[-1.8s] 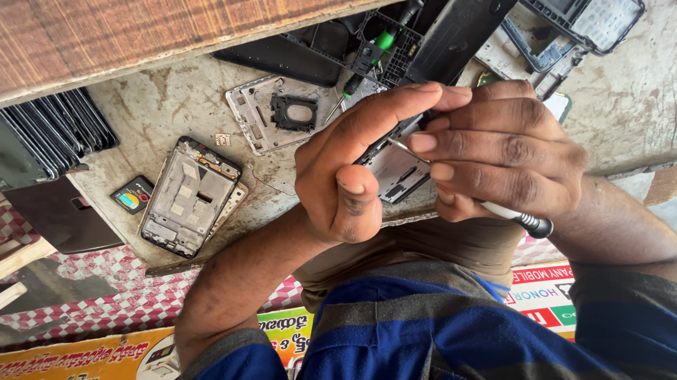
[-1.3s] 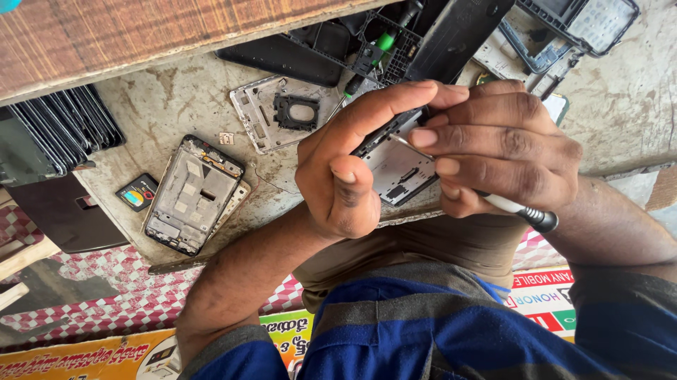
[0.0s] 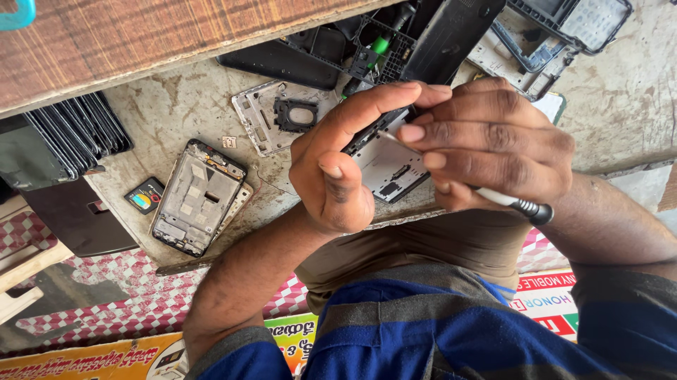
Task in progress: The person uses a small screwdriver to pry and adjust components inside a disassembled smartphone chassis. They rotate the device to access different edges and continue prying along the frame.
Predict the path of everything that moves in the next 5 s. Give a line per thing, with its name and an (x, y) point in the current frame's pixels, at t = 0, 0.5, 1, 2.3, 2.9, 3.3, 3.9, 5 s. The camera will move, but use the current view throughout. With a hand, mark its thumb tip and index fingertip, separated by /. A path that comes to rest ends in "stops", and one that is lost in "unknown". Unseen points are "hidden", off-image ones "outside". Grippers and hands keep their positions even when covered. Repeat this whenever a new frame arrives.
small black and white screwdriver: (473, 185) (468, 182) (460, 183) (457, 182) (463, 182) (461, 183) (466, 183) (469, 180)
left hand: (325, 172)/(407, 88) (330, 166)/(408, 87) (325, 153)/(404, 85) (318, 148)/(405, 88) (325, 153)/(407, 86) (330, 153)/(405, 83) (329, 163)/(399, 88) (323, 162)/(407, 88)

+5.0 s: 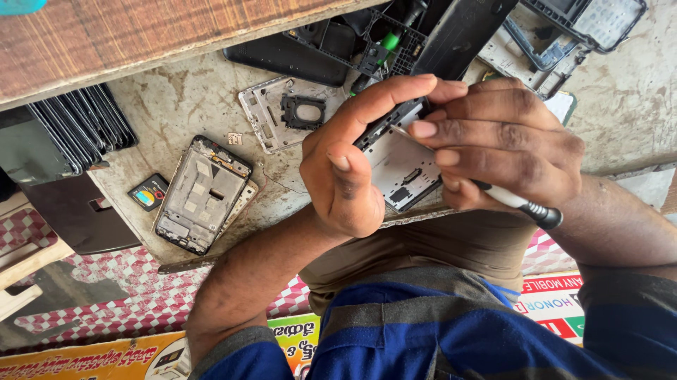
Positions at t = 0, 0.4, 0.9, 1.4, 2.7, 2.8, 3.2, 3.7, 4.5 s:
black smartphone chassis with silver plate: (400, 160) (397, 159) (403, 159) (406, 160) (398, 161) (399, 160) (396, 158) (384, 137) (386, 152)
small black and white screwdriver: (479, 182) (473, 182) (471, 183) (479, 180) (472, 180) (473, 182) (481, 173) (548, 198) (545, 281)
left hand: (334, 164)/(418, 86) (336, 161)/(419, 79) (340, 159)/(421, 76) (345, 156)/(423, 78) (337, 158)/(417, 76) (340, 159)/(418, 77) (330, 149)/(413, 81) (309, 128)/(377, 70) (333, 152)/(395, 104)
right hand: (432, 169)/(450, 152) (430, 176)/(438, 156) (422, 162)/(435, 156) (433, 153)/(441, 153) (424, 161)/(433, 154) (423, 163)/(431, 154) (439, 163)/(448, 150) (512, 174)/(517, 161) (536, 252)/(539, 250)

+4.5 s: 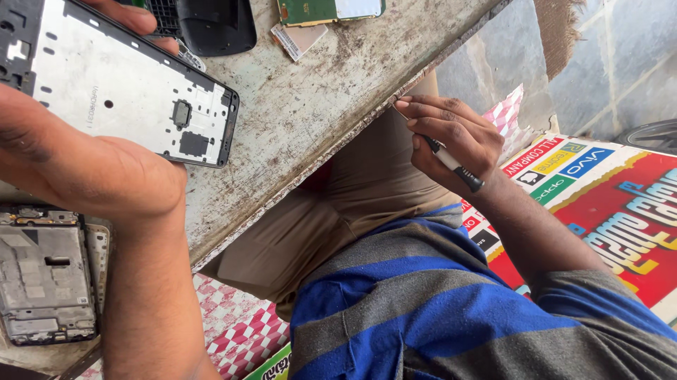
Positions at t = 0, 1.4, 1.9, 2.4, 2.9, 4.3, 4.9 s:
black smartphone chassis with silver plate: (114, 90) outside outside outside outside outside outside
small black and white screwdriver: (438, 149) (132, 133) (155, 117) (151, 125) (140, 107) (157, 121) (160, 143)
left hand: outside/(92, 26) outside outside outside outside outside outside
right hand: (420, 127)/(414, 122) (97, 153)/(85, 126) (117, 126)/(104, 94) (101, 134)/(94, 114) (84, 124)/(80, 100) (97, 127)/(86, 119) (114, 152)/(100, 134)

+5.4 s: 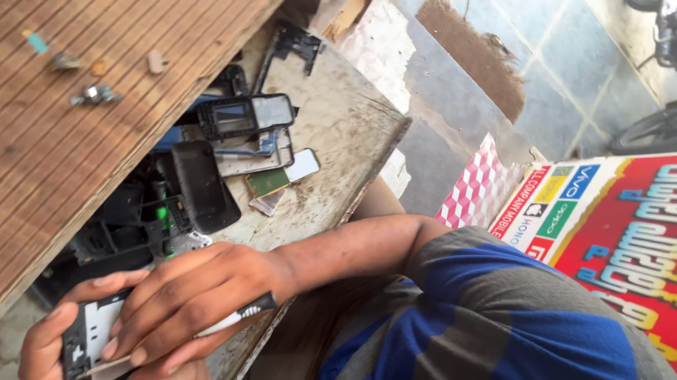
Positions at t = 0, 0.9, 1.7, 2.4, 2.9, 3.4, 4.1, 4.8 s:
black smartphone chassis with silver plate: (106, 332) (91, 344) (80, 361) (89, 346) (89, 352) (91, 351) (90, 349) (116, 336)
small black and white screwdriver: (190, 336) (165, 343) (179, 324) (175, 322) (171, 323) (173, 322) (168, 325) (181, 317)
left hand: (49, 306)/(120, 281) outside/(69, 311) outside/(81, 289) outside/(87, 280) outside/(83, 288) outside/(86, 289) outside/(80, 293) outside/(88, 287)
right hand: (178, 360)/(154, 348) (162, 355)/(142, 348) (147, 333)/(138, 333) (141, 331)/(136, 327) (137, 331)/(127, 328) (139, 331)/(136, 325) (138, 340)/(128, 334) (145, 339)/(144, 327)

